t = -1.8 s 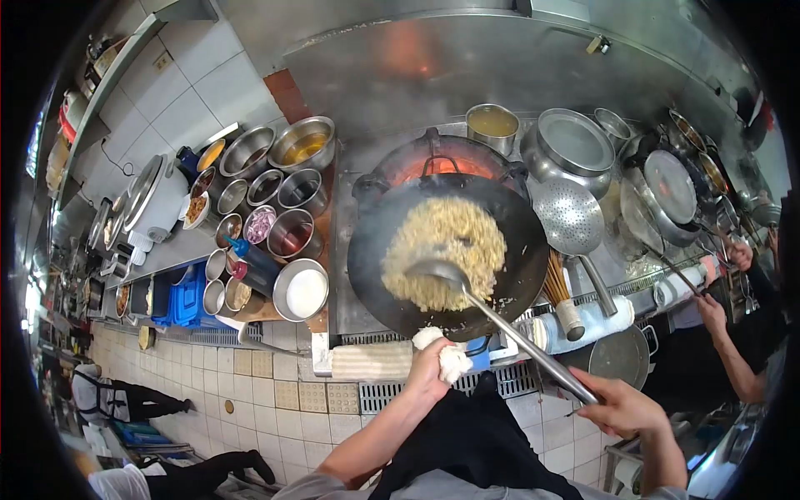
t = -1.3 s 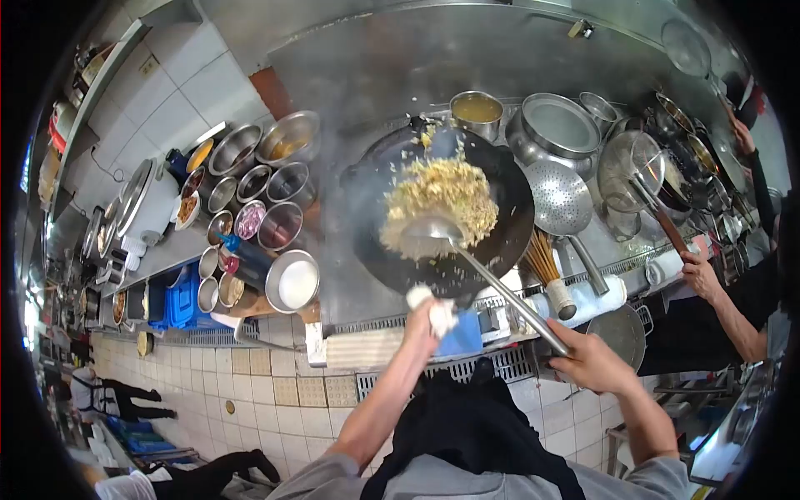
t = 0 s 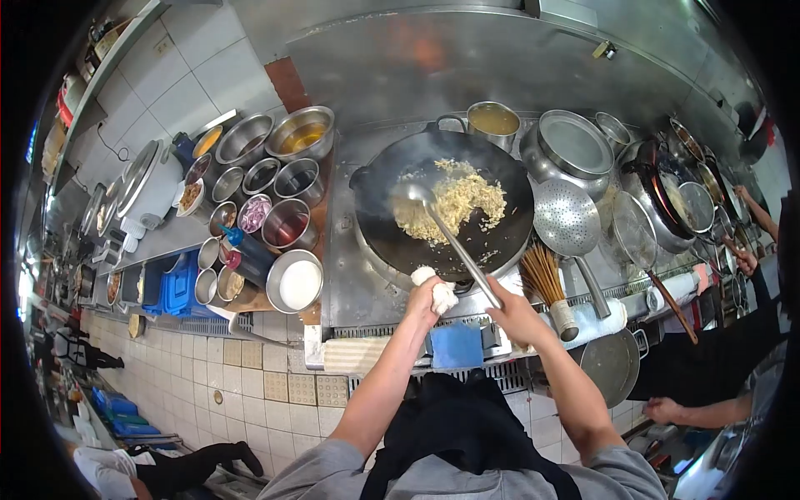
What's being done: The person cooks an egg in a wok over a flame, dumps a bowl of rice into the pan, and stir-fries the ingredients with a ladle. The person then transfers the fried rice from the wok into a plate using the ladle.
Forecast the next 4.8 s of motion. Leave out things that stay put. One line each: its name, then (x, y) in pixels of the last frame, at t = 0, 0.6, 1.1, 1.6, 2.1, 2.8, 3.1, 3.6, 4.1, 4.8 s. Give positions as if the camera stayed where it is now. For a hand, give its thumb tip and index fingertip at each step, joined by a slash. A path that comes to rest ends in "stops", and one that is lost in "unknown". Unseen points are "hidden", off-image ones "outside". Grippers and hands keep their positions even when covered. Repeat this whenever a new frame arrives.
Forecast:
black wok: (444, 206) (445, 208) (453, 236) (454, 218) (451, 253) (445, 243) (447, 258) (441, 259) (448, 268) (454, 270)
steel ladle with wooden handle: (456, 245) (478, 278) (523, 263) (516, 299) (508, 325) (534, 284) (503, 315) (482, 350) (435, 354) (454, 358)
white folded cloth: (436, 290) (437, 289) (439, 350) (442, 310) (434, 344) (406, 358) (388, 350) (368, 353) (355, 334) (362, 330)
egg fried rice: (451, 203) (462, 212) (452, 213) (454, 228) (449, 244) (448, 210) (460, 248) (461, 256) (459, 267) (462, 275)
left hand: (441, 278)/(443, 280) (443, 283)/(447, 285) (448, 347)/(444, 333) (447, 302)/(450, 303) (439, 326)/(445, 321) (416, 354)/(417, 339) (398, 348)/(401, 339) (377, 341)/(390, 350) (369, 327)/(372, 328) (373, 333)/(374, 328)
right hand: (490, 311)/(491, 276) (514, 351)/(515, 317) (567, 351)/(570, 313) (573, 370)/(570, 332) (585, 413)/(579, 374) (540, 368)/(544, 337) (545, 357)/(520, 351) (491, 390)/(471, 375) (436, 380)/(408, 374) (453, 378)/(440, 369)

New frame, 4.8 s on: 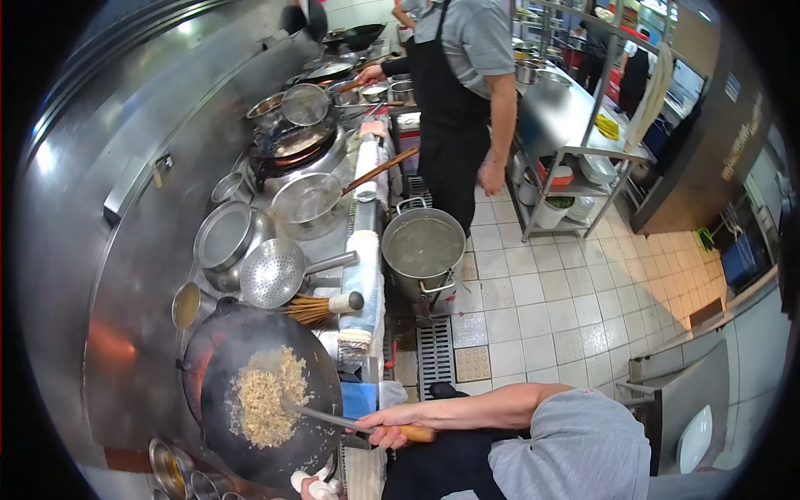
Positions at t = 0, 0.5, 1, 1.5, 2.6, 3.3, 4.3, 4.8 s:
black wok: (270, 400) (370, 372) (589, 409) (590, 423) (617, 437) (632, 419) (631, 419) (635, 411)
steel ladle with wooden handle: (338, 420) (449, 444) (593, 484) outside (575, 456) outside (594, 487) (590, 486)
white folded cloth: (314, 485) (340, 480) (498, 460) (496, 431) (540, 426) (554, 414) (550, 409) (551, 389)
egg fried rice: (268, 397) (372, 364) (597, 399) (597, 408) (632, 412) (643, 399) (643, 409) (600, 479)
left hand: (316, 477)/(315, 475) (349, 475)/(351, 471) (511, 461)/(510, 452) (503, 435)/(507, 430) (547, 431)/(553, 426) (561, 417)/(564, 414) (559, 414)/(562, 405) (558, 391)/(562, 383)
right hand: (357, 424)/(347, 433) (481, 488)/(461, 475) outside outside outside/(542, 498) outside outside outside

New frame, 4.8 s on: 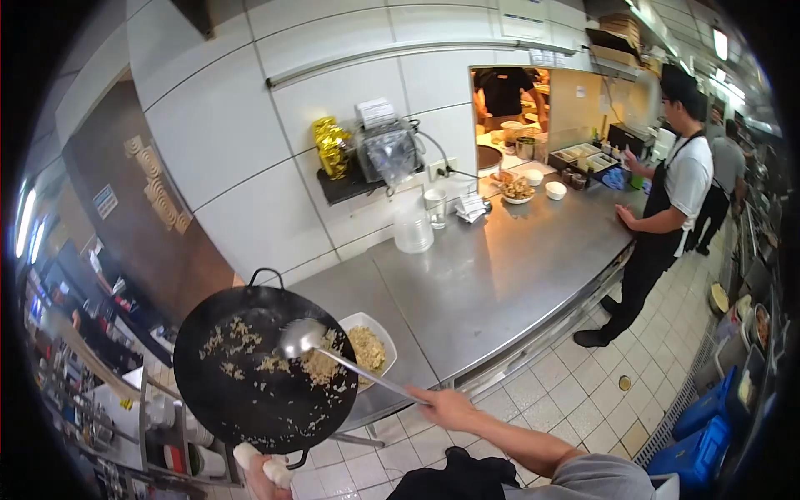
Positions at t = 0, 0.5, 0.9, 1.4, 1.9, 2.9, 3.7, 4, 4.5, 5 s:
black wok: (265, 367) (257, 367) (257, 363) (251, 374) (255, 371) (244, 369) (248, 367) (257, 368) (259, 387) (284, 474)
steel ladle with wooden handle: (360, 370) (406, 375) (317, 372) (361, 368) (289, 377) (366, 374) (409, 368) (394, 363) (410, 358) (365, 441)
left hand: (261, 458)/(257, 454) (268, 449)/(263, 447) (265, 452)/(260, 449) (269, 455)/(261, 449) (277, 451)/(264, 443) (270, 456)/(259, 449) (259, 445)/(254, 443) (252, 458)/(252, 456) (260, 471)/(247, 458) outside
right hand: (420, 408)/(408, 386) (482, 401)/(465, 385) (370, 416)/(362, 390) (423, 402)/(409, 379) (333, 429)/(324, 401) (428, 417)/(416, 396) (476, 392)/(461, 377) (469, 394)/(451, 375) (474, 402)/(472, 387) (435, 446)/(444, 445)

